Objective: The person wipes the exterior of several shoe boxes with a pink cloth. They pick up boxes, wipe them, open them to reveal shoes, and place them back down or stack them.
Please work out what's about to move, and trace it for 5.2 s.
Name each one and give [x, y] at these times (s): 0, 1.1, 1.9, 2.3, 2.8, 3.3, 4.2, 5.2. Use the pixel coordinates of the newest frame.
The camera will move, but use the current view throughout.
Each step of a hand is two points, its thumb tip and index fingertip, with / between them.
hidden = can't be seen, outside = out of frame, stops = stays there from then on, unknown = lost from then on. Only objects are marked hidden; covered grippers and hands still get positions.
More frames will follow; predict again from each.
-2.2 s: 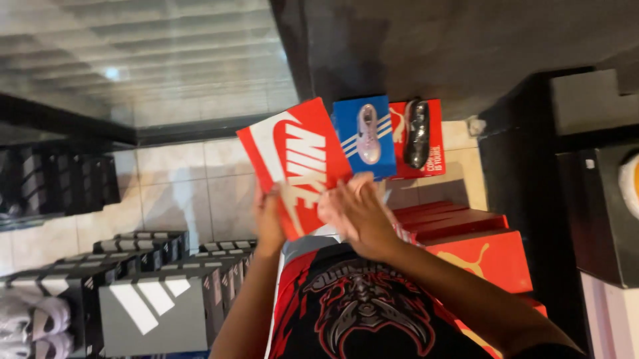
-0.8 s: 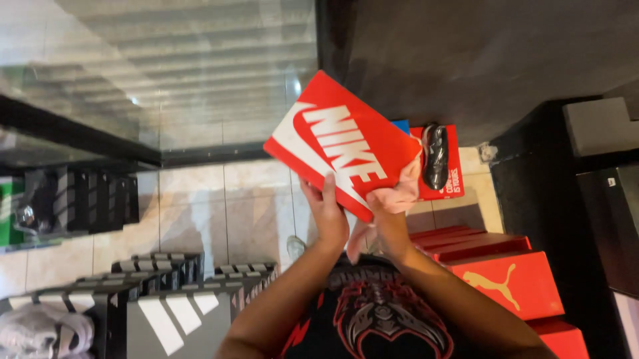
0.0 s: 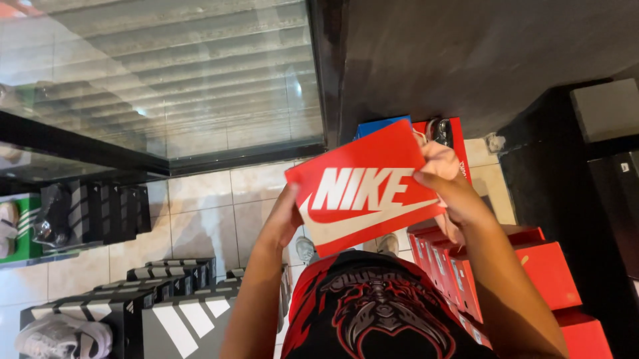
pink cloth: [440, 165] [409, 204] [401, 144] [434, 159] [410, 150] [407, 178] [313, 268] outside
red Nike shoe box: [364, 186] [358, 227] [359, 168] [385, 157] [391, 155] [398, 151] stops
pale pink sneaker with dark swoosh: [396, 146] [396, 146] [393, 131] [417, 150] [397, 147] stops
left hand: [297, 179]/[304, 172] [324, 221]/[322, 209] [354, 169]/[336, 165] [379, 155]/[359, 152] [377, 157]/[364, 157] [346, 205]/[343, 194] [307, 270]/[303, 271] outside
right hand: [415, 172]/[417, 155] [388, 212]/[390, 208] [394, 145]/[399, 146] [416, 167]/[431, 164] [393, 156]/[408, 161] [395, 175]/[393, 173] [313, 280]/[289, 250] outside

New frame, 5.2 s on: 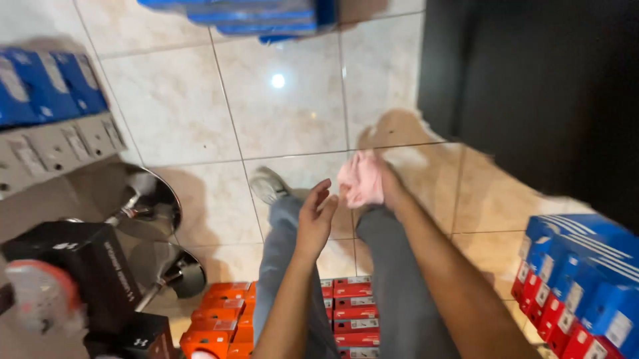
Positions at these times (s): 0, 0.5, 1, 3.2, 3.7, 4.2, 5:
pink cloth: [360, 179] [306, 56] [298, 51] [503, 319] hidden hidden hidden
stack of blue Adidas shoe boxes: [255, 17] [297, 13] [294, 6] [479, 210] hidden hidden hidden
left hand: [336, 198]/[331, 182] [312, 158]/[310, 142] [310, 154]/[308, 136] [437, 283]/[366, 212] outside/[480, 285] unknown
right hand: [366, 156]/[358, 157] [319, 37]/[317, 36] [310, 28]/[298, 29] [560, 310]/[576, 295] unknown

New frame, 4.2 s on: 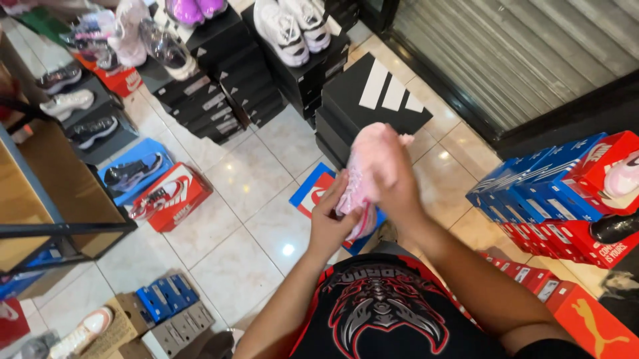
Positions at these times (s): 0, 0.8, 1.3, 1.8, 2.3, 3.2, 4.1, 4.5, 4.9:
pink cloth: [379, 150] [427, 189] [376, 195] [377, 183] [369, 211] [429, 264] outside [539, 314] [429, 234]
small pink sneaker with bright pink swoosh: [359, 184] [382, 178] [357, 189] [357, 206] [357, 203] [438, 216] [590, 328] [597, 321] [597, 321]
left hand: [357, 210]/[346, 179] [339, 194]/[304, 151] [359, 206]/[335, 184] [362, 223]/[346, 181] [333, 181]/[328, 162] [428, 239]/[409, 190] [548, 320]/[573, 314] [501, 274]/[500, 263] [341, 239]/[337, 235]
right hand: [374, 173]/[375, 142] [418, 175]/[414, 138] [361, 224]/[364, 180] [362, 188]/[363, 189] [362, 232]/[366, 172] [413, 246]/[417, 233] outside [554, 324]/[566, 327] [438, 238]/[439, 223]

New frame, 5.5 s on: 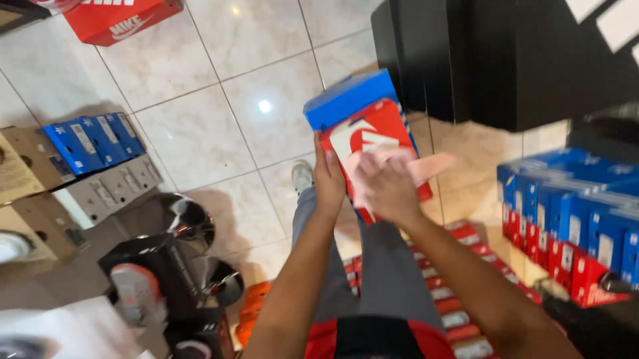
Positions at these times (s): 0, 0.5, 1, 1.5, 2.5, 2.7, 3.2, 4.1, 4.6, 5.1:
pink cloth: [389, 168] [369, 96] [415, 161] [394, 103] [395, 180] [388, 181] [328, 162] [432, 155] [453, 160] [301, 233]
small red Nike shoe box: [377, 158] [373, 164] [409, 164] [402, 177] [400, 161] [400, 161] [387, 168] [408, 169] [407, 165] [420, 170]
left hand: [329, 151]/[317, 131] [325, 158]/[311, 141] [341, 154]/[331, 135] [340, 156]/[328, 138] [339, 167]/[328, 159] [379, 201]/[384, 182] [349, 189]/[347, 169] [433, 184]/[435, 163] [453, 191]/[455, 184] [285, 223]/[294, 224]
right hand: [362, 186]/[358, 158] [364, 109]/[361, 87] [414, 169]/[415, 147] [387, 129]/[379, 114] [388, 203]/[373, 192] [419, 179]/[416, 179] [394, 191]/[426, 149] [460, 244]/[453, 196] [483, 235]/[470, 208] [394, 220]/[402, 192]

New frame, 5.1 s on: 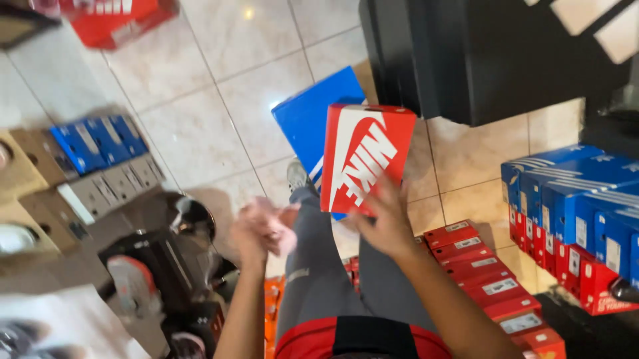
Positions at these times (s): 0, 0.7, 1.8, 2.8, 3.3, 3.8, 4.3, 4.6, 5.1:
pink cloth: [270, 225] [347, 323] outside [437, 217] [349, 193] [392, 146] [392, 167] [366, 100] [379, 180]
small red Nike shoe box: [366, 160] outside outside hidden hidden hidden hidden hidden hidden
blue Adidas shoe box: [316, 125] [316, 125] [316, 125] [329, 145] [308, 140] [315, 152] [320, 152] [321, 155] [302, 137]
left hand: [252, 216]/[264, 216] [403, 332]/[404, 293] outside [331, 126]/[322, 99] [316, 98]/[306, 77] [314, 94]/[313, 78] [332, 108]/[322, 72] [319, 104]/[313, 74] [322, 91]/[314, 69]
right hand: [354, 211]/[361, 184] [426, 356]/[461, 328] outside [375, 224]/[422, 214] [329, 192]/[339, 175] [386, 160]/[384, 160] [381, 156]/[387, 146] [350, 77]/[350, 76] [361, 178]/[364, 174]

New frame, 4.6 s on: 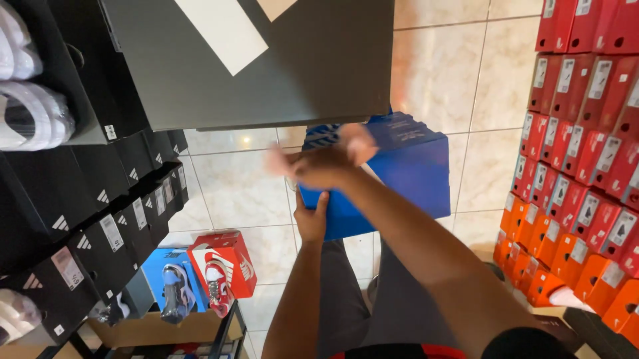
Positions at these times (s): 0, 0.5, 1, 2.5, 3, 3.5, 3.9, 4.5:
pink cloth: [334, 152] [422, 165] [445, 157] [413, 245] [373, 295] [439, 267] [446, 247] outside
blue Adidas shoe box: [377, 187] [356, 201] [351, 191] [369, 229] [381, 228] [384, 235] [380, 200] [375, 261]
left hand: [326, 192]/[300, 183] [315, 190]/[296, 183] [315, 195]/[297, 185] [317, 295]/[324, 291] [323, 299]/[325, 301] [333, 283]/[328, 269] [327, 189]/[309, 176] [313, 220]/[304, 198]
right hand: [309, 167]/[308, 162] [411, 184]/[407, 181] [430, 184]/[443, 165] [419, 270]/[410, 245] [392, 307]/[373, 303] [502, 314]/[478, 290] [431, 220]/[444, 199] outside/[495, 312]

